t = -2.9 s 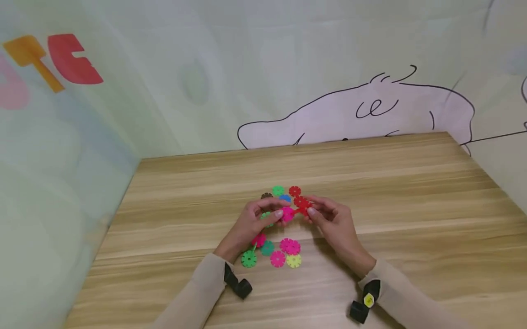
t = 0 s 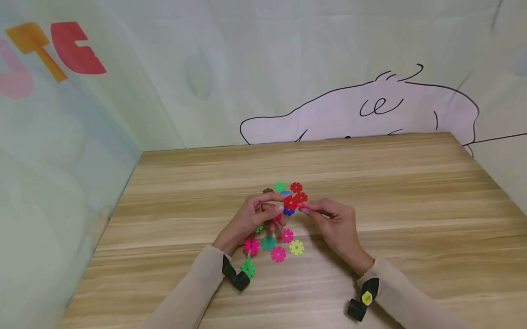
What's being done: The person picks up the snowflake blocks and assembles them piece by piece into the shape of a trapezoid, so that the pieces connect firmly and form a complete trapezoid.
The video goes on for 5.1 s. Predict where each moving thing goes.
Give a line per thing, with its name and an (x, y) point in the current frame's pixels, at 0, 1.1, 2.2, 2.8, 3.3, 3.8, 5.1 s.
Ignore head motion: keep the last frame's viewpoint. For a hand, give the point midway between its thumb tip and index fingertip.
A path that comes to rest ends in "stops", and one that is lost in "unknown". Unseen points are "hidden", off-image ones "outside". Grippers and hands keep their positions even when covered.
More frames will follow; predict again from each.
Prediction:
red snowflake block: (291, 203) (284, 197) (285, 199) (286, 199) (287, 201) (283, 195) (279, 191)
pink snowflake block: (302, 207) (294, 200) (294, 202) (296, 202) (296, 204) (293, 198) (290, 193)
yellow snowflake block: (296, 248) (296, 248) (301, 227) (306, 210) (304, 210) (302, 203) (298, 197)
pink snowflake block: (287, 236) (287, 236) (287, 236) (287, 236) (287, 236) (287, 236) (299, 222)
left hand: (277, 202) (271, 194) (272, 194) (273, 195) (275, 198) (271, 193) (266, 188)
right hand: (294, 209) (290, 227) (292, 224) (300, 206) (296, 204) (301, 200) (285, 220)

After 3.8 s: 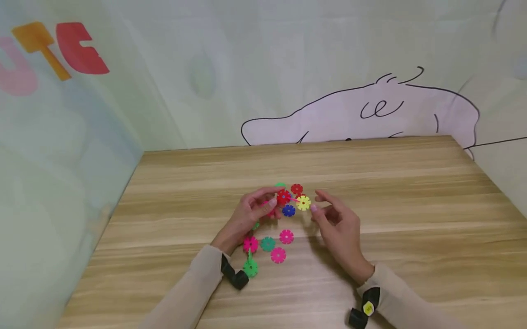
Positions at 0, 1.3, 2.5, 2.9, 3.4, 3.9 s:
multicolored snowflake block chain: (255, 228) (254, 225) (255, 227) (261, 242) (252, 245) (250, 249)
red snowflake block: (283, 196) (280, 192) (284, 198) (284, 205) (273, 207) hidden
yellow snowflake block: (303, 203) (300, 197) (304, 203) (304, 205) (294, 208) (287, 208)
pink snowflake block: (286, 237) (300, 223) (317, 205) (316, 204) (305, 207) (296, 205)
left hand: (271, 194) (267, 189) (271, 196) (278, 204) stops
right hand: (302, 201) (285, 221) (304, 203) (304, 204) (297, 206) (289, 204)

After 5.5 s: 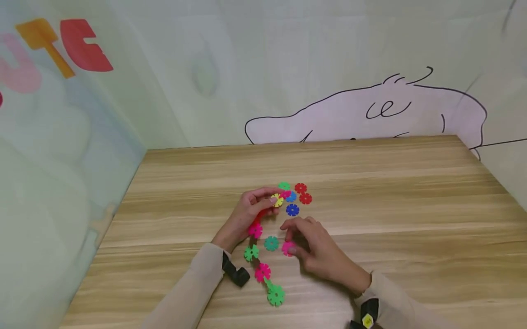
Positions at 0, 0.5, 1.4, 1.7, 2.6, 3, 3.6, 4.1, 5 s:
pink snowflake block: (288, 248) (292, 235) (301, 199) (298, 199) (294, 201) (294, 201) (290, 192) stops
teal snowflake block: (272, 243) (272, 243) (272, 243) (272, 243) (272, 243) (272, 243) (272, 243) (276, 246) (286, 218)
left hand: (269, 194) (270, 196) (273, 199) (275, 201) (276, 204) (275, 202) (269, 197) (268, 195) (267, 199)
right hand: (276, 237) (280, 228) (292, 193) (290, 191) (286, 195) (287, 195) (266, 231) (263, 244) (276, 217)

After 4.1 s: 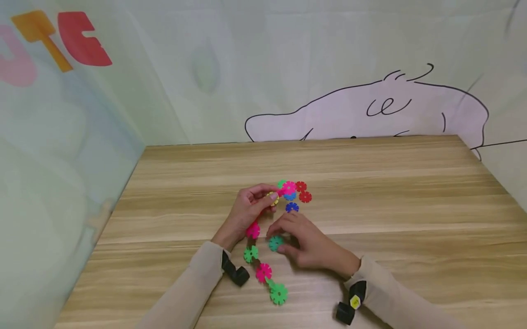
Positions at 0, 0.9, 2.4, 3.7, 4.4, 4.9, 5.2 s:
multicolored snowflake block chain: (251, 253) (256, 253) (277, 256) (290, 237) (294, 237) (293, 240) (291, 242)
red snowflake block: hidden (257, 220) (270, 233) (274, 223) (277, 224) stops
yellow snowflake block: (273, 199) (272, 204) (278, 212) (270, 203) (273, 204) stops
pink snowflake block: (289, 188) (286, 189) (282, 193) (264, 185) (265, 186) stops
teal snowflake block: (276, 243) (286, 214) (289, 201) (274, 189) (275, 189) stops
red snowflake block: (306, 196) (306, 196) hidden (308, 192) (298, 191) (288, 196) (288, 195)
left hand: (268, 192) (267, 196) (274, 195) (257, 186) (259, 187) stops
right hand: (263, 240) (276, 214) (279, 206) (297, 192) (287, 191) (278, 195) (278, 193)

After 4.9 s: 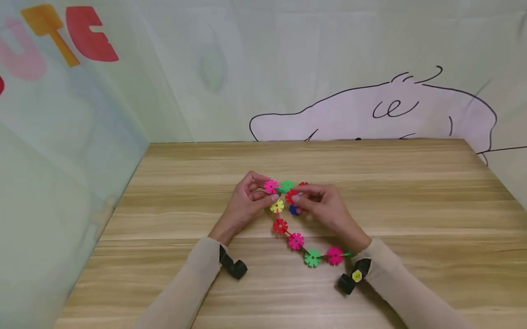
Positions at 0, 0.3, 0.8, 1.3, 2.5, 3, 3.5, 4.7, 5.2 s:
multicolored snowflake block chain: (296, 241) (294, 243) (294, 247) (290, 240) (286, 241) (287, 241) (291, 238) (293, 242) (291, 237)
red snowflake block: (280, 226) (279, 228) (280, 231) (274, 226) (269, 227) (271, 227) stops
red snowflake block: (292, 196) (292, 196) (292, 197) (285, 196) (282, 198) (281, 197) (283, 196) (283, 195) (280, 191)
red snowflake block: (304, 185) (304, 185) (304, 185) hidden (304, 187) (309, 190) (305, 192) (294, 197) (293, 202)
right hand: (282, 195) (282, 193) (281, 193) (290, 186) (294, 186) (297, 190) (293, 193) (282, 204) (284, 197)

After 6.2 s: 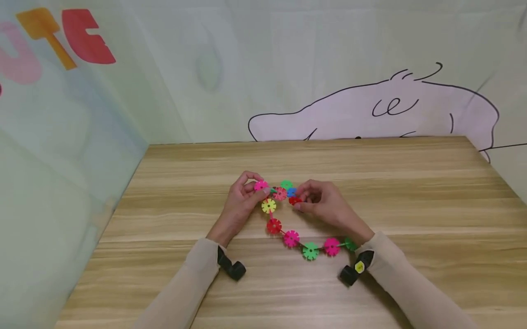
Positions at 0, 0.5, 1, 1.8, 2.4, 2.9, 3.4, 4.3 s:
multicolored snowflake block chain: (291, 239) (293, 237) (295, 241) (300, 243) (299, 239) (306, 235) stops
red snowflake block: (273, 226) (275, 225) (278, 228) (283, 230) (281, 228) (287, 225) stops
pink snowflake block: (271, 216) (272, 215) (275, 218) (279, 220) stops
dark blue snowflake block: (297, 209) (297, 209) (297, 209) (297, 209) (302, 206) (306, 203) (308, 198) (305, 198)
right hand: (286, 202) (284, 203) (283, 202) (284, 202) (291, 198) (292, 201) (297, 194) (294, 193)

